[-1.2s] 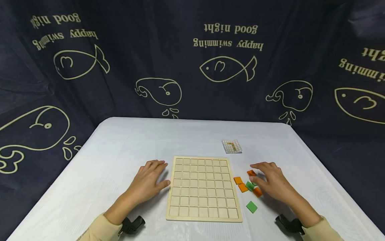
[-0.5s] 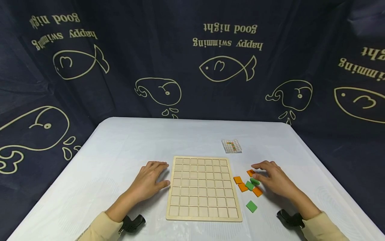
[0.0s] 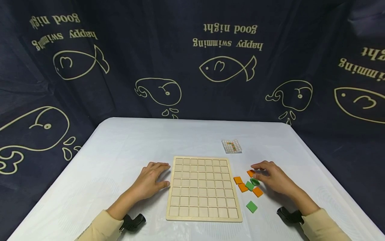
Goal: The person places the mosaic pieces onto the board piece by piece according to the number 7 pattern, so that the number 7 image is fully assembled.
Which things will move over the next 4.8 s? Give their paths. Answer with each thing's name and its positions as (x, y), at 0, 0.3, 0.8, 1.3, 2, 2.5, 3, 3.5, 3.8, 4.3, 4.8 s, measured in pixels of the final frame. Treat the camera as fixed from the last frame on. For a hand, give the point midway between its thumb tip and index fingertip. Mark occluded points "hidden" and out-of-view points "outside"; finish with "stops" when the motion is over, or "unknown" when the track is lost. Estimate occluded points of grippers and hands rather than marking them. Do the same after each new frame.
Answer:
orange square mosaic tile: (251, 173) (251, 173) (251, 173) (251, 173) (251, 173) (251, 173) (251, 173) (252, 173) (251, 172) (249, 171) (242, 170)
right hand: (253, 172) (253, 173) (253, 173) (254, 173) (255, 173) (254, 174) (254, 174) (255, 174) (255, 173) (253, 172) (246, 171)

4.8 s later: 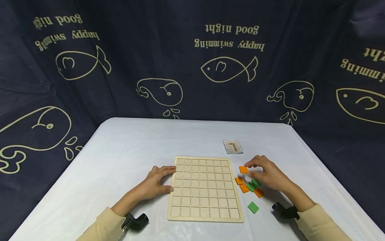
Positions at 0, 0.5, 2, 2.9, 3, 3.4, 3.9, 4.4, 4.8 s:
orange square mosaic tile: (244, 170) (235, 168) (212, 164) (202, 163) (201, 163) (198, 163) (196, 164) stops
right hand: (247, 171) (240, 169) (215, 166) (205, 165) (204, 165) (200, 165) (198, 166) (198, 168) (198, 169)

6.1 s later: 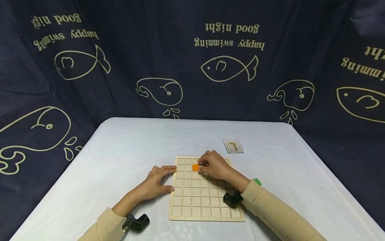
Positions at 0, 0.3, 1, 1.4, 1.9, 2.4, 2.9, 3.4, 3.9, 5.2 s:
right hand: (199, 168) (200, 167) (209, 164) (216, 165) (227, 169) (237, 173) (245, 178) (250, 184) (253, 189) (256, 187)

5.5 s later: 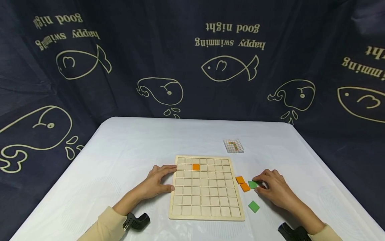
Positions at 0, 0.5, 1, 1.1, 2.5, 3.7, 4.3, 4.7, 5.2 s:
green square mosaic tile: (253, 185) (252, 185) (250, 182) (249, 182) (225, 168) (207, 165) (205, 165) stops
right hand: (255, 187) (256, 188) (253, 185) (253, 184) (228, 170) (210, 167) (207, 168) stops

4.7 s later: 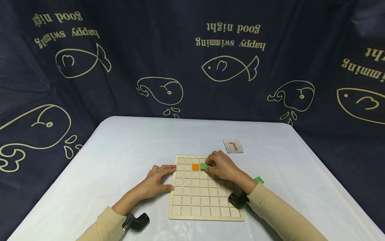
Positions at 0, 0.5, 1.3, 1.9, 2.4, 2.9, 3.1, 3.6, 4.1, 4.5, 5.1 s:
right hand: (206, 168) (206, 169) (206, 170) (206, 169) (207, 167) (210, 166) (212, 166) (218, 167) (227, 170) (234, 173) (242, 180)

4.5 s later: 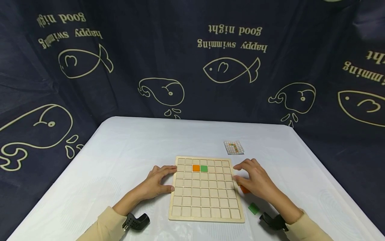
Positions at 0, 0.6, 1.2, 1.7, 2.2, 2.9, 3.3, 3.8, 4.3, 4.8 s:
orange square mosaic tile: (244, 189) (244, 189) (244, 189) (244, 189) (245, 190) (245, 191) (245, 190) (243, 187) (238, 182) (231, 178)
right hand: (235, 174) (242, 182) (246, 187) (247, 190) (247, 192) (248, 193) (248, 193) (246, 191) (242, 185) (235, 180)

